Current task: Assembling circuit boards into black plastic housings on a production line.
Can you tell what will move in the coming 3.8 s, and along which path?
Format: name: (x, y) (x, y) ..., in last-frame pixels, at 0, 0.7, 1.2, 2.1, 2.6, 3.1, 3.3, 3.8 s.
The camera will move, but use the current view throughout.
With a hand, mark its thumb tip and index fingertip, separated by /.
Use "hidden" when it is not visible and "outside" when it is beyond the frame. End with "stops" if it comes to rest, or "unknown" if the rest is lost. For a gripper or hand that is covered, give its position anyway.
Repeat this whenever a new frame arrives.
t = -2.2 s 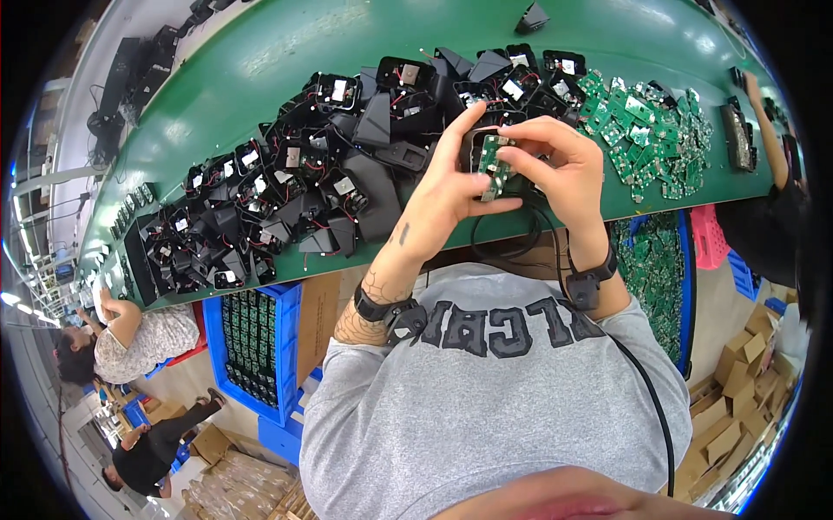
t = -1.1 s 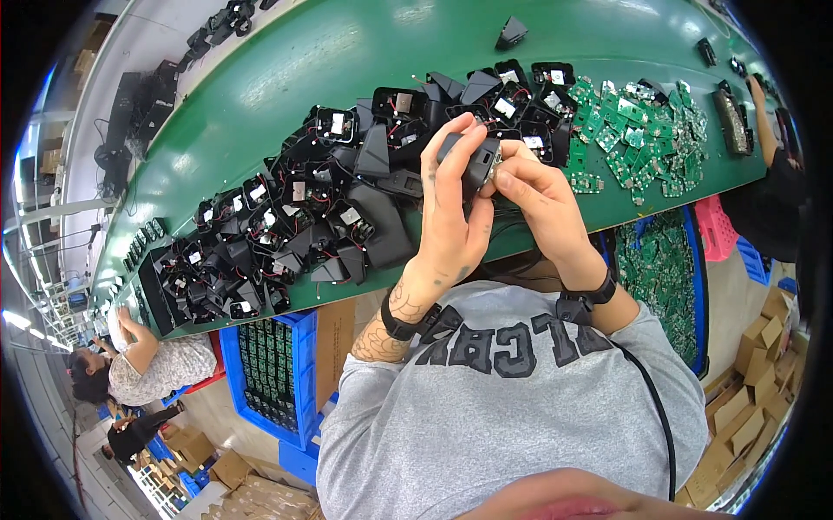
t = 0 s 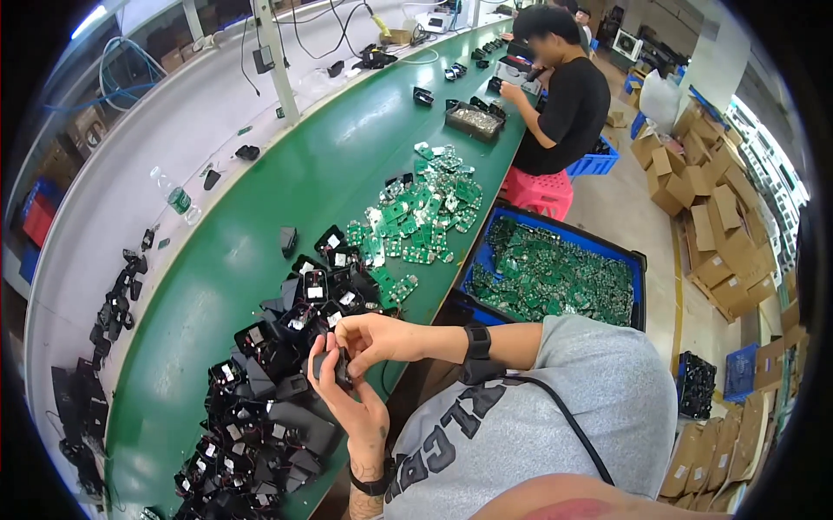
black plastic housing: (333, 367) (367, 422) (332, 426) (306, 427) (305, 416) (312, 415) (314, 416) (328, 425)
green circuit board: hidden (366, 426) (331, 429) (312, 424) (304, 415) (311, 414) (314, 415) (328, 424)
left hand: (354, 371)/(326, 348) (379, 427)/(348, 379) (351, 428)/(308, 393) (341, 412)/(279, 400) (327, 411)/(283, 382) (321, 408)/(284, 383) (322, 408)/(286, 380) (337, 415)/(303, 389)
right hand: (348, 374)/(344, 353) (395, 424)/(385, 426) (358, 425)/(355, 421) (345, 407)/(332, 407) (349, 402)/(327, 410) (353, 380)/(341, 390) (368, 352)/(354, 360) (380, 341)/(365, 349)

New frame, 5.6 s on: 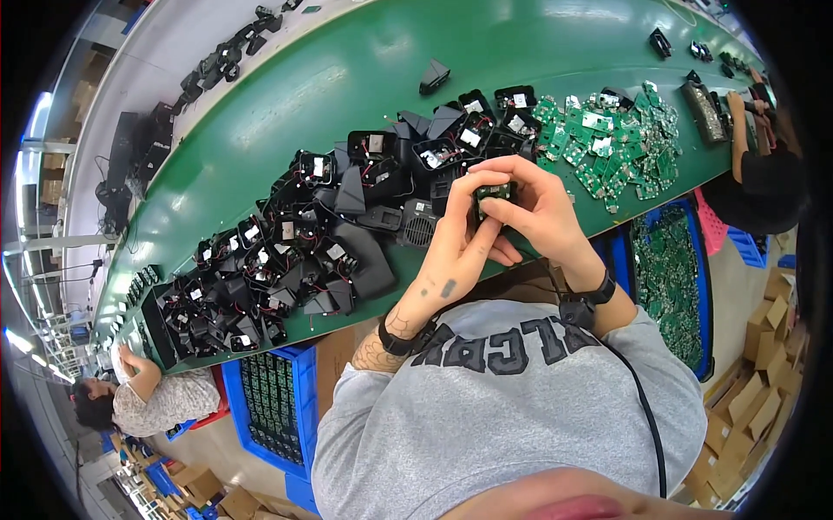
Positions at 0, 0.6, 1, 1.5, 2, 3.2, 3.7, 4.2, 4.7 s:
black plastic housing: (493, 203) (499, 32) (498, 47) stops
green circuit board: (493, 199) (502, 32) (498, 45) stops
black plastic housing: (515, 99) (515, 99) (521, 93) (529, 85) (536, 77) (472, 178) (455, 180) (480, 187) (486, 187)
green circuit board: hidden hidden hidden hidden hidden (546, 116) (538, 149) (520, 175) (513, 185)
left hand: (498, 216)/(495, 177) (417, 219)/(414, 179) (378, 237)/(385, 211) (366, 250)/(374, 225) (429, 206)/(438, 180) (468, 182)/(460, 148) (486, 205)/(438, 151) (506, 217)/(467, 163) (507, 213)/(470, 162)
right hand: (489, 207)/(476, 171) (489, 37)/(491, 27) (414, 83)/(423, 59) (468, 52)/(455, 43) (532, 74)/(526, 57) (543, 127)/(543, 107) (566, 150)/(530, 135) (551, 188)/(519, 159) (521, 216)/(517, 170)

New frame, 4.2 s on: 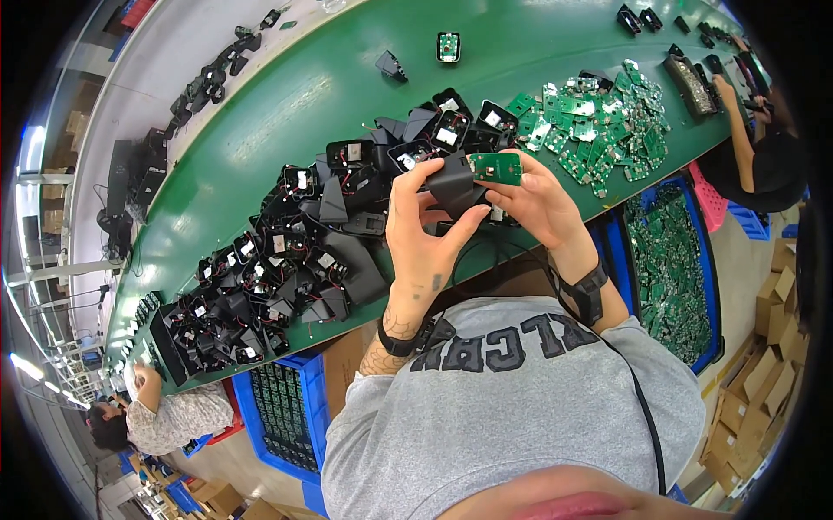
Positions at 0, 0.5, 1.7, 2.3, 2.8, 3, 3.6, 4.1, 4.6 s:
black plastic housing: (453, 183) (460, 183) (470, 182) (474, 184) (466, 178) (459, 185) (462, 183) (479, 184) (480, 194)
green circuit board: (495, 168) (487, 178) (473, 177) (476, 176) (470, 174) (478, 174) (490, 177) (493, 185) (496, 193)
left hand: (482, 211)/(437, 161) (483, 206)/(442, 159) (481, 196)/(460, 152) (468, 186)/(459, 150) (472, 188)/(442, 154) (470, 191)/(453, 159) (476, 198)/(479, 162) (483, 203)/(495, 165) (482, 196)/(481, 159)
right hand: (526, 177)/(493, 152) (498, 208)/(490, 162) (495, 193)/(499, 182) (498, 195)/(491, 183) (493, 193)/(492, 184) (489, 199)/(491, 191) (493, 199)/(494, 190) (502, 199)/(504, 193) (516, 216)/(522, 184)

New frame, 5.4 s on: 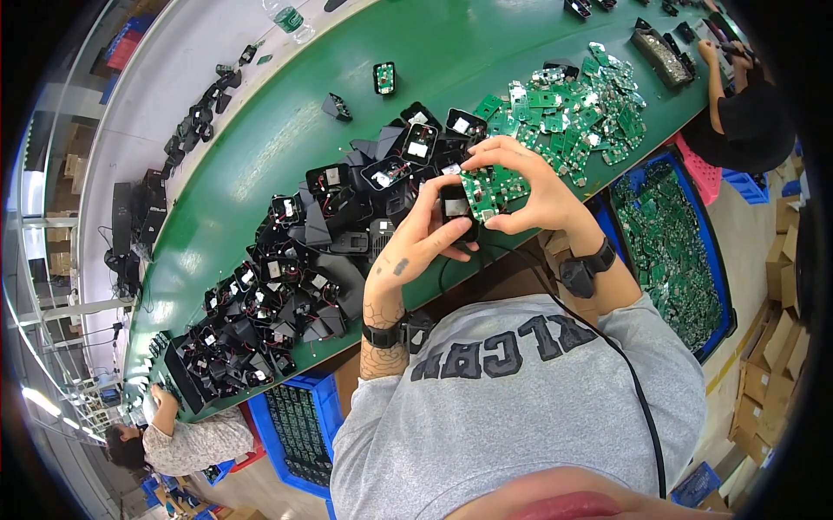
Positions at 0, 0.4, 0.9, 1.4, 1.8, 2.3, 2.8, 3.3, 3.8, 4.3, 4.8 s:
black plastic housing: (458, 208) (466, 202) (468, 196) (432, 108) (451, 59) (422, 71) stops
green circuit board: (480, 195) (468, 203) (468, 195) (431, 105) (451, 59) (422, 70) stops
black plastic housing: (465, 126) (465, 126) (465, 126) (465, 126) (465, 126) (453, 129) (451, 187) (437, 179) (383, 174) (413, 171) (414, 166)
green circuit board: hidden hidden hidden hidden hidden hidden hidden (541, 91) (528, 80) (446, 155) (430, 155)
left hand: (462, 216)/(460, 180) (461, 210)/(454, 162) (469, 211)/(453, 162) (435, 210)/(383, 171) (380, 258)/(377, 233) (421, 216)/(379, 171) (469, 212)/(433, 170) (450, 202)/(415, 163) (406, 185)/(366, 157) (435, 191)/(387, 160) (445, 184)/(404, 150)
right hand: (497, 225)/(471, 172) (487, 230)/(461, 195) (467, 207)/(460, 159) (428, 114)/(417, 92) (440, 54)/(450, 36) (438, 136)/(447, 110) (484, 221)/(491, 213) (534, 101)/(541, 88) (531, 99)/(535, 84) (474, 175)/(464, 155) (466, 181)/(460, 163)

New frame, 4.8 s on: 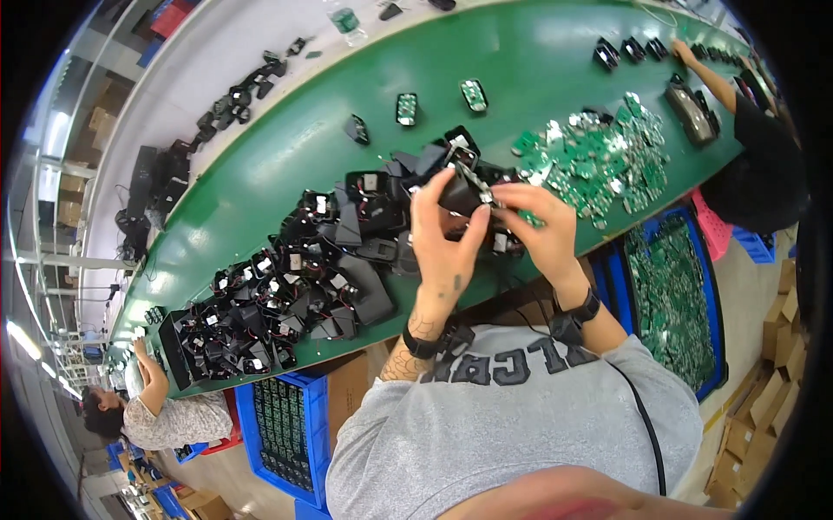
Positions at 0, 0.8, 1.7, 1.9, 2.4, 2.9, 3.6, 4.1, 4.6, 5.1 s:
black plastic housing: (461, 191) (458, 209) (448, 230) (446, 231) (450, 233) (456, 234) (458, 235) (464, 228) (468, 229) (486, 231)
green circuit board: (475, 183) (465, 194) (467, 211) (473, 212) (478, 216) (485, 237) (467, 236) (457, 226) (467, 228) (486, 231)
left hand: (485, 213)/(453, 175) (463, 207)/(451, 191) (464, 221)/(454, 206) (467, 222)/(462, 207) (473, 227)/(471, 210) (472, 233)/(448, 212) (466, 242)/(460, 203) (474, 239)/(448, 189) (482, 242)/(456, 193) (492, 247)/(457, 185)
right hand: (504, 214)/(502, 196) (484, 206)/(484, 200) (477, 226)/(475, 219) (480, 225)/(479, 221) (483, 226)/(483, 216) (497, 258)/(485, 232) (486, 257)/(476, 224) (484, 249)/(465, 225) (489, 255)/(472, 234) (490, 233)/(477, 193)

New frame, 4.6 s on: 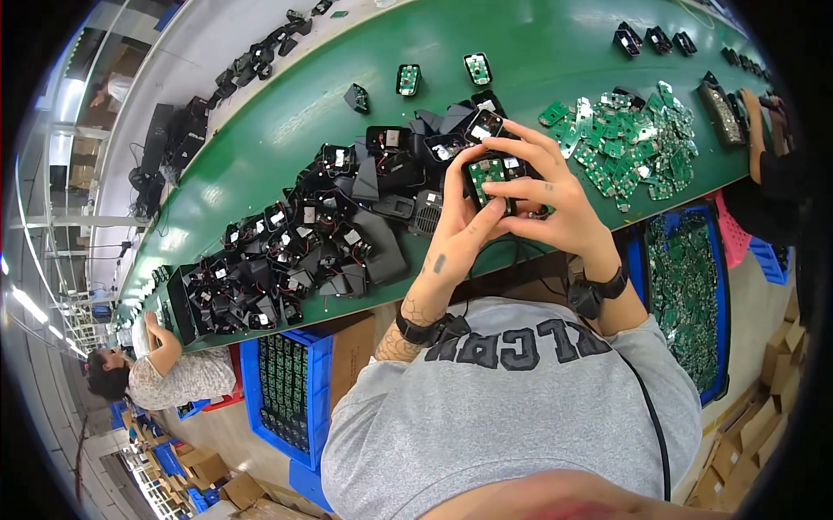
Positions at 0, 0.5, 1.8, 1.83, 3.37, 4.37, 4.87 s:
black plastic housing: (488, 183) (506, 188) (517, 170) (516, 170) (507, 64) (519, 58) (519, 58)
green circuit board: (488, 182) (506, 187) (517, 169) (516, 169) (507, 63) (519, 57) (519, 57)
black plastic housing: (484, 127) (484, 127) (484, 127) (484, 127) (484, 127) (484, 127) (460, 113)
left hand: (502, 199)/(478, 147) (512, 206)/(479, 138) (524, 196)/(495, 131) (525, 195)/(498, 131) (136, 340)/(139, 330) (440, 122)/(435, 100) (460, 130)/(453, 90)
right hand: (508, 215)/(492, 190) (510, 191)/(499, 149) (524, 170)/(511, 137) (524, 169)/(511, 137) (502, 53)/(508, 45) (544, 125)/(560, 107) (565, 117)/(558, 89)

